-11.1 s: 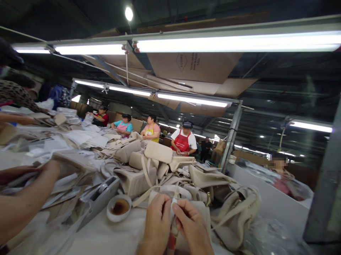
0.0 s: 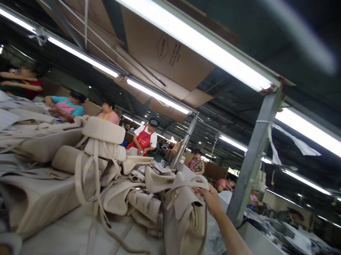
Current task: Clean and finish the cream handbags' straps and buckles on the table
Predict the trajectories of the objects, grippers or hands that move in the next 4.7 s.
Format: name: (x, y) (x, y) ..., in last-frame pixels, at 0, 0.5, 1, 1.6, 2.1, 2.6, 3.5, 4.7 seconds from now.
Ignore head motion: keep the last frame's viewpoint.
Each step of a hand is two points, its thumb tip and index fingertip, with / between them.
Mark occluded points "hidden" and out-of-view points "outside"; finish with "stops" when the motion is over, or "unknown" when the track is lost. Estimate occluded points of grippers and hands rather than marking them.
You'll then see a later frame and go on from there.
cream handbag with gold buckle and long strap: (184, 218) (195, 229) outside outside outside outside outside outside
right hand: (198, 188)/(197, 183) (213, 172)/(208, 161) (152, 239)/(148, 218) outside outside outside outside outside

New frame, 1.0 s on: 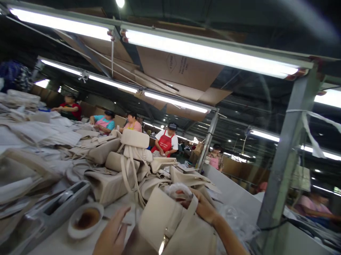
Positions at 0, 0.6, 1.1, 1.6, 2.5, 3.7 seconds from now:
cream handbag with gold buckle and long strap: (173, 228) (170, 254) (170, 252) (176, 248) (179, 253) (173, 248)
left hand: (128, 224)/(131, 211) (178, 215)/(180, 186) (179, 212)/(179, 186) (171, 245)/(161, 240) outside (166, 241)/(164, 247)
right hand: (179, 207)/(175, 196) (206, 226)/(195, 227) outside outside/(176, 248) outside (176, 251)/(166, 254)

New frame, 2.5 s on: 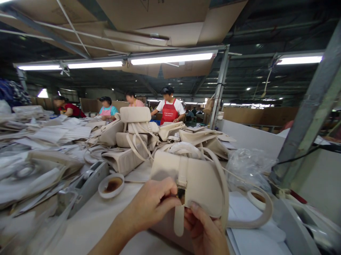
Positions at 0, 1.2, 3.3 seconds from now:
left hand: (179, 201)/(174, 205) (173, 190)/(172, 195) (168, 193)/(169, 202)
right hand: (190, 202)/(191, 204) (182, 197)/(176, 199) (175, 214)/(178, 207)

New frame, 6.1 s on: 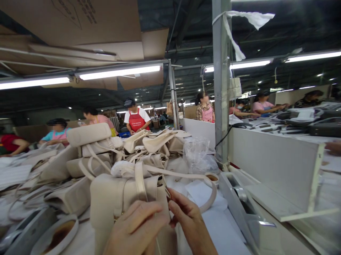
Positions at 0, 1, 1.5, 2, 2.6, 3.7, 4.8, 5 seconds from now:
cream handbag with gold buckle and long strap: (131, 212) (130, 216) (126, 210) (123, 206) (123, 196) (124, 201) (126, 189) (124, 191)
left hand: (156, 227)/(171, 218) (113, 175)/(110, 158) (124, 170)/(125, 167) (125, 182)/(125, 177) (124, 170)/(125, 168) (119, 163)/(122, 154) (116, 157)/(117, 158) (123, 158)/(120, 162)

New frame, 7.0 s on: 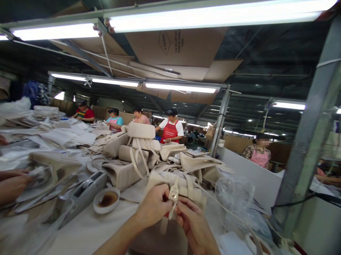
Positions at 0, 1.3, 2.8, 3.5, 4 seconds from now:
cream handbag with gold buckle and long strap: (173, 212) (175, 205) (172, 203) (169, 200) (170, 204)
left hand: (171, 204)/(169, 202) (169, 202)/(171, 209) (174, 176)/(175, 178) stops
right hand: (175, 201)/(174, 198) (172, 203)/(174, 209) outside unknown

